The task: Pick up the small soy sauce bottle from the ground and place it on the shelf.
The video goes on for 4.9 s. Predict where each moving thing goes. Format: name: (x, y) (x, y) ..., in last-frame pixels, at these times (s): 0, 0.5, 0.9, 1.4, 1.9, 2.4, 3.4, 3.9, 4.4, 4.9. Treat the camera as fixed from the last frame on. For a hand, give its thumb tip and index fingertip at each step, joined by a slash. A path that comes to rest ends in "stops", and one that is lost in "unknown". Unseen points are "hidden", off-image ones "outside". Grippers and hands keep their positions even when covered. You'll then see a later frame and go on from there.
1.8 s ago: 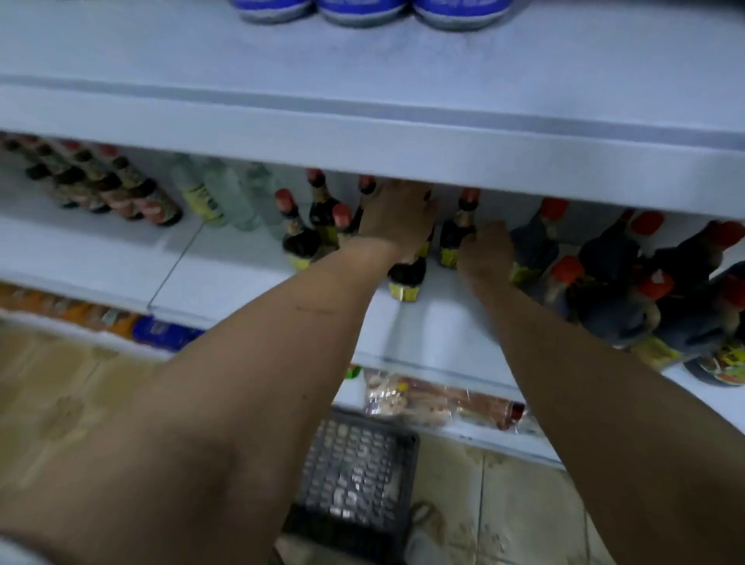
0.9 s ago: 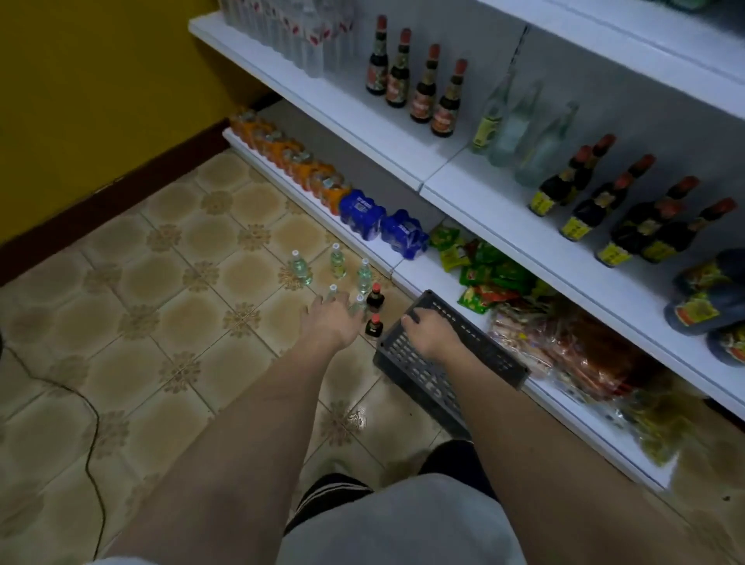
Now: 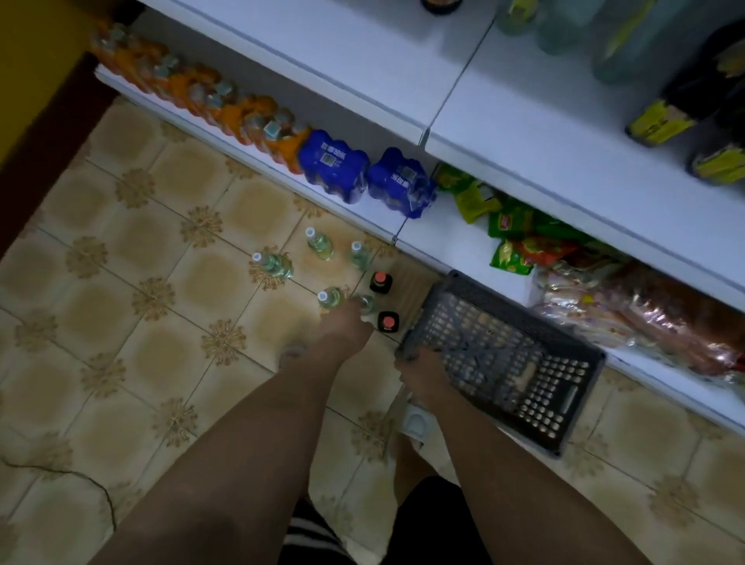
small soy sauce bottle with red cap: (381, 282) (381, 282) (382, 281) (388, 245) (457, 203) (619, 198) outside outside outside (662, 183)
small soy sauce bottle with red cap: (388, 322) (388, 322) (390, 321) (421, 288) (572, 263) outside outside outside outside outside
left hand: (367, 322)/(363, 301) (377, 291)/(379, 269) (386, 284)/(385, 275) (404, 223)/(386, 226) (542, 98)/(494, 105) outside outside outside outside outside
right hand: (394, 361)/(403, 364) (376, 327)/(396, 318) (385, 317)/(390, 317) (427, 271)/(430, 284) (627, 204)/(642, 243) outside outside outside outside (713, 187)/(716, 167)

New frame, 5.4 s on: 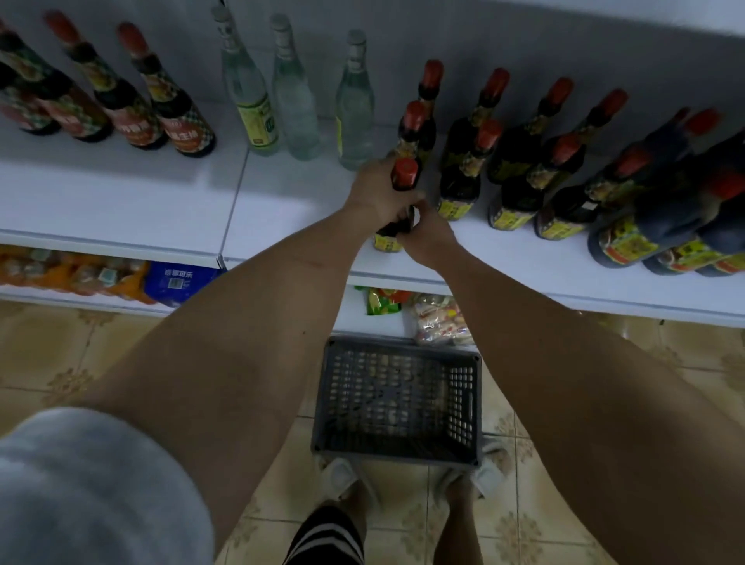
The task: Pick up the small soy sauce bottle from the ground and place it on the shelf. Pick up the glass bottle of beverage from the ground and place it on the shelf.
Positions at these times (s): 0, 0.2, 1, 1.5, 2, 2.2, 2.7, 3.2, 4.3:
clear glass beverage bottle: (227, 416) (227, 416) (227, 416) (227, 416) (227, 416) (227, 416) (227, 416) (225, 413) (171, 380)
clear glass beverage bottle: (268, 403) (268, 403) (268, 403) (268, 403) (268, 403) (268, 403) (268, 403) (269, 403) (230, 384)
left hand: (423, 197)/(405, 172) (397, 214)/(377, 181) outside/(173, 522) outside outside (28, 553)/(29, 499) (167, 462)/(163, 441) (232, 425)/(220, 409) (176, 369)/(173, 365)
right hand: (405, 231)/(413, 204) (406, 255)/(427, 231) (268, 556)/(299, 469) outside outside/(96, 531) (100, 537)/(140, 495) (215, 456)/(223, 446) (255, 423)/(268, 398) (217, 375)/(233, 364)

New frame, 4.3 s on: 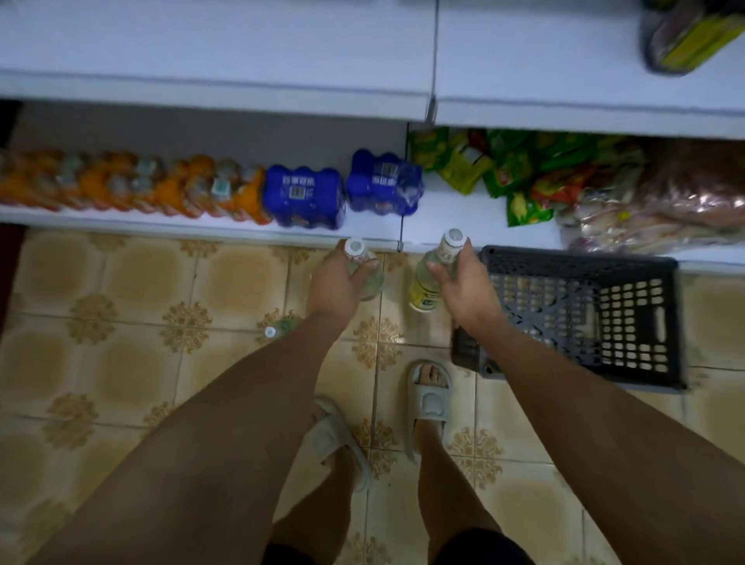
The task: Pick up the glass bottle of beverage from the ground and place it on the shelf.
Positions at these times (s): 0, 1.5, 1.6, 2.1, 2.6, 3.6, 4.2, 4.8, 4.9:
clear glass beverage bottle: (365, 270) outside outside outside outside stops
clear glass beverage bottle: (433, 276) outside outside outside outside stops
clear glass beverage bottle: (325, 279) (325, 279) (325, 279) (325, 279) (325, 279) (325, 279) (323, 279) (289, 212) (277, 166)
clear glass beverage bottle: (373, 274) (373, 274) (373, 274) (373, 274) (373, 274) (373, 274) (370, 270) (379, 212) (396, 174)
left hand: (376, 254)/(364, 253) outside outside outside outside (329, 286)/(311, 277) (329, 275)/(319, 270) (301, 175)/(285, 188) (292, 109)/(270, 136)
right hand: (432, 257)/(441, 247) outside outside outside outside (362, 286)/(375, 265) (364, 267)/(369, 261) (372, 185)/(391, 178) (383, 131)/(407, 129)

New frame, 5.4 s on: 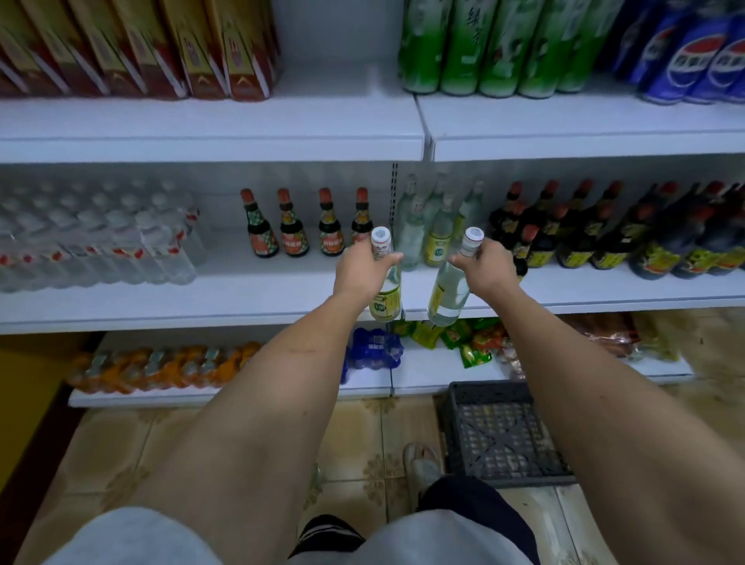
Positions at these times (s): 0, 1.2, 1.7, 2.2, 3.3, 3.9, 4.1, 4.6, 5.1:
clear glass beverage bottle: (385, 281) (421, 253) (417, 254) (415, 261) stops
clear glass beverage bottle: (453, 283) (481, 238) (474, 236) stops
clear glass beverage bottle: (306, 469) (306, 469) (306, 469) (306, 469) (306, 469) (308, 474) (309, 467) (282, 424) (250, 354)
left hand: (402, 250)/(389, 257) (434, 231)/(422, 232) (430, 231)/(421, 232) (415, 240)/(391, 239) (279, 483)/(275, 475) (304, 487)/(301, 474) (307, 487)/(302, 469) (291, 428)/(286, 419) (261, 358)/(252, 340)
right hand: (451, 254)/(462, 258) (483, 215)/(490, 214) (481, 210)/(487, 212) (472, 251)/(481, 249) (311, 461)/(315, 455) (305, 475)/(300, 468) (301, 468)/(302, 463) (273, 422)/(279, 421) (224, 340)/(239, 338)

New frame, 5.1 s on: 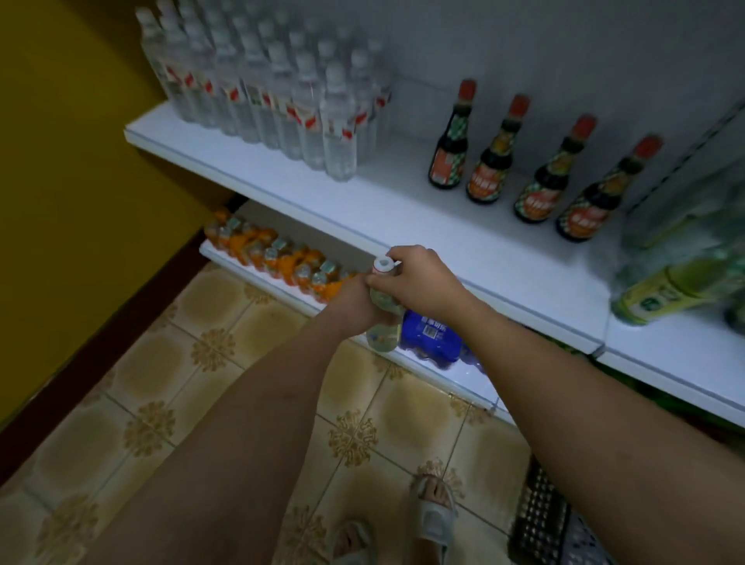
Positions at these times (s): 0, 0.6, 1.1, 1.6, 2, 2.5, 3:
clear glass beverage bottle: (385, 305) (431, 234) (674, 273) outside outside outside outside
left hand: (397, 318)/(394, 287) (481, 248)/(456, 202) outside outside outside outside outside
right hand: (370, 275)/(387, 282) (530, 174)/(499, 174) (659, 364)/(695, 278) outside outside outside (741, 305)/outside

